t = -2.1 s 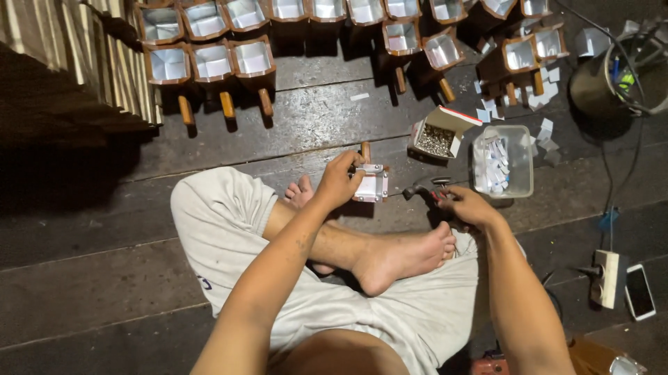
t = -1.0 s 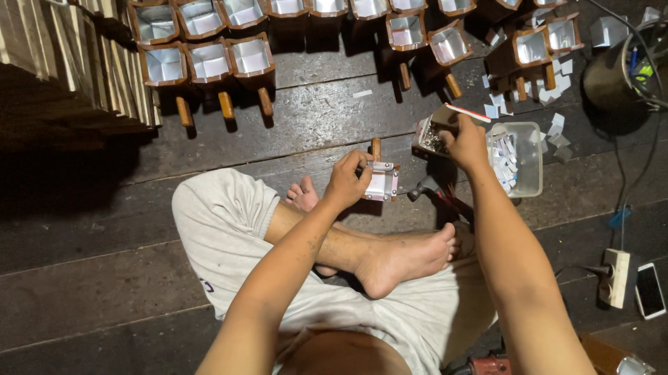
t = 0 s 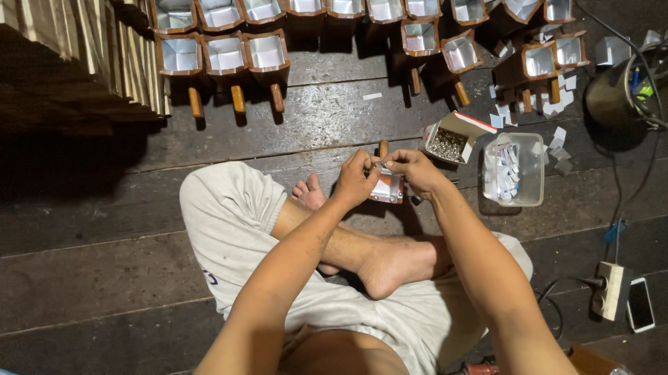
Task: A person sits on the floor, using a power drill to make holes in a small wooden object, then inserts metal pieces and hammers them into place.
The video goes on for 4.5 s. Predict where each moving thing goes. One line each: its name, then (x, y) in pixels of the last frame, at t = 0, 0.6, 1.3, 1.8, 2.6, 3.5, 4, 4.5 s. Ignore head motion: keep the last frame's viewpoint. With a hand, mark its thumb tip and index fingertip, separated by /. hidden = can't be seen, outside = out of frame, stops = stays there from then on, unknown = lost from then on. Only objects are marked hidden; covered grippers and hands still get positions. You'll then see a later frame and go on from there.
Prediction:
wooden holder with metal lining and peg handle: (387, 185) (387, 186) (389, 184) (385, 184) (384, 186) (394, 189) (403, 183) (396, 178)
claw hammer with red and black handle: (451, 206) (451, 206) (473, 191) (405, 194) (401, 188) (435, 197) stops
left hand: (376, 168)/(367, 168) (377, 169)/(367, 170) (376, 172)/(366, 172) (376, 171)/(367, 171) (376, 174)/(367, 173) (401, 173)/(398, 161) (398, 179)/(393, 160) (392, 168)/(395, 156)
right hand: (384, 162)/(384, 161) (383, 163)/(396, 156) (450, 205)/(460, 193) (394, 207)/(406, 193) (396, 207)/(405, 190) (436, 201)/(434, 186) (506, 186)/(512, 177) (527, 180)/(532, 171)

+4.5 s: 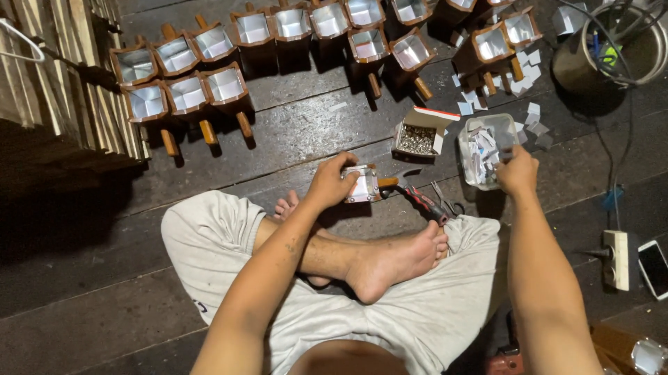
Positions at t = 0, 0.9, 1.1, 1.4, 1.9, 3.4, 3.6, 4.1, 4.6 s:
wooden holder with metal lining and peg handle: (361, 183) (355, 182) (355, 185) (349, 190) (346, 193) (349, 192) (350, 193) stops
red corded power drill: (506, 359) (506, 359) (506, 359) (506, 359) (506, 359) (506, 359) (506, 359) (506, 359) (525, 333)
small thin metal strip: hidden (505, 156) (447, 152) (348, 170) (346, 172) (346, 175) (348, 176) (354, 177) (356, 176)
left hand: (356, 175)/(356, 162) (343, 174)/(346, 158) (342, 175)/(346, 160) (336, 176)/(342, 164) (341, 177)/(345, 163) (347, 181)/(346, 160) (351, 183)/(353, 163) stops
right hand: (500, 163)/(504, 153) (503, 156)/(509, 151) (447, 156)/(447, 151) (360, 173)/(363, 171) (354, 179)/(355, 173) (360, 171)/(360, 170) (361, 171)/(361, 170) (523, 275)/(546, 280) (532, 335)/(509, 347)

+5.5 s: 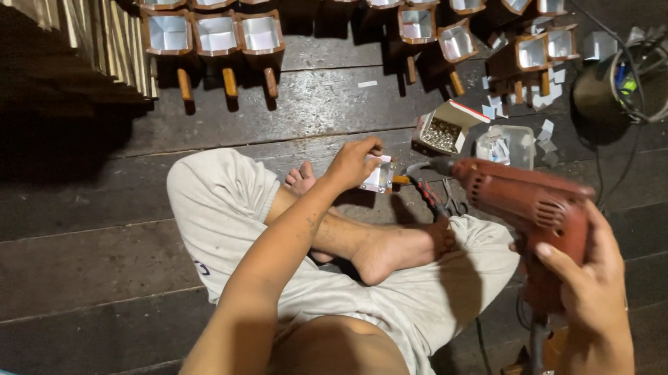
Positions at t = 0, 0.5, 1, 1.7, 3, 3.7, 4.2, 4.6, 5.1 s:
wooden holder with metal lining and peg handle: (378, 175) (377, 176) (378, 176) (378, 177) (381, 177) (390, 178) stops
red corded power drill: (527, 203) (438, 152) (436, 154) (447, 154) (564, 199) (521, 319) (491, 348) stops
left hand: (378, 161)/(381, 150) (377, 161)/(380, 150) (380, 161)/(379, 153) (381, 161)/(382, 152) (383, 164)/(385, 155) (388, 166)/(389, 160) stops
right hand: (543, 251)/(581, 202) (485, 202)/(504, 151) (482, 200)/(500, 150) (479, 190)/(489, 135) (582, 238)/(621, 189) (508, 336)/(497, 330) (460, 149)/(461, 140) (440, 141)/(442, 136) (447, 138)/(453, 136)

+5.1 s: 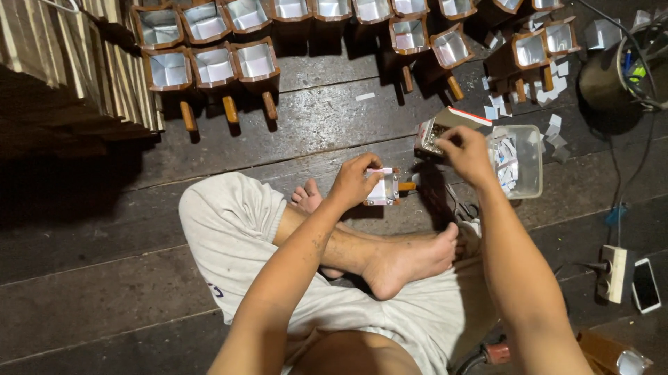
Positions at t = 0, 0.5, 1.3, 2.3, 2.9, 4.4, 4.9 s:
claw hammer with red and black handle: (434, 196) (434, 196) (434, 196) (438, 193) (447, 185) (420, 190) (423, 183)
small metal nail: (436, 142) (394, 169) (389, 169) hidden hidden hidden hidden
right hand: (436, 143)/(442, 141) (394, 168)/(395, 165) (389, 166)/(389, 168) (425, 187)/(437, 175) (439, 201)/(455, 170) (404, 208)/(412, 178) (405, 211)/(412, 187)

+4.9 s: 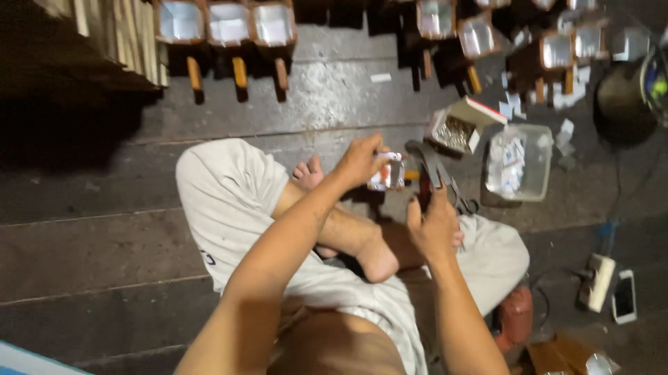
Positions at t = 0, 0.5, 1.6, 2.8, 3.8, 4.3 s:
claw hammer with red and black handle: (431, 175) (424, 173) (437, 190) stops
red corded power drill: (516, 316) (516, 316) (516, 316) (564, 319) (482, 164) (476, 162)
left hand: (386, 163)/(376, 156) (384, 164)/(375, 158) (388, 170)/(390, 157) (387, 161)/(387, 153) stops
right hand: (410, 202)/(419, 179) (407, 203)/(415, 178) (492, 215)/(511, 203) (558, 340)/(560, 323) (501, 199)/(526, 149) (494, 197)/(519, 146)

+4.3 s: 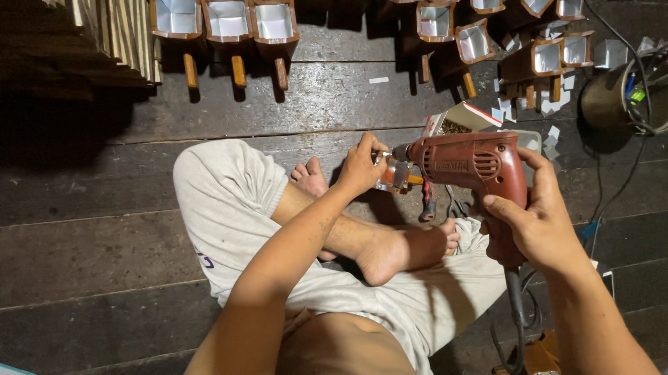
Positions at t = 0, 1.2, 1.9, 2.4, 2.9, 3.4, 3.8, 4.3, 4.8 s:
red corded power drill: (476, 167) (468, 166) (455, 163) (612, 231) (518, 335) (472, 372) hidden hidden hidden
small metal nail: hidden hidden hidden hidden hidden hidden hidden (462, 132) (390, 149)
right hand: (490, 200)/(514, 151) (476, 203)/(499, 146) (470, 200)/(490, 144) (608, 277)/(624, 250) (514, 360)/(499, 336) (519, 231)/(534, 224) (446, 139)/(447, 131) (464, 130)/(469, 123) (393, 152)/(398, 138)

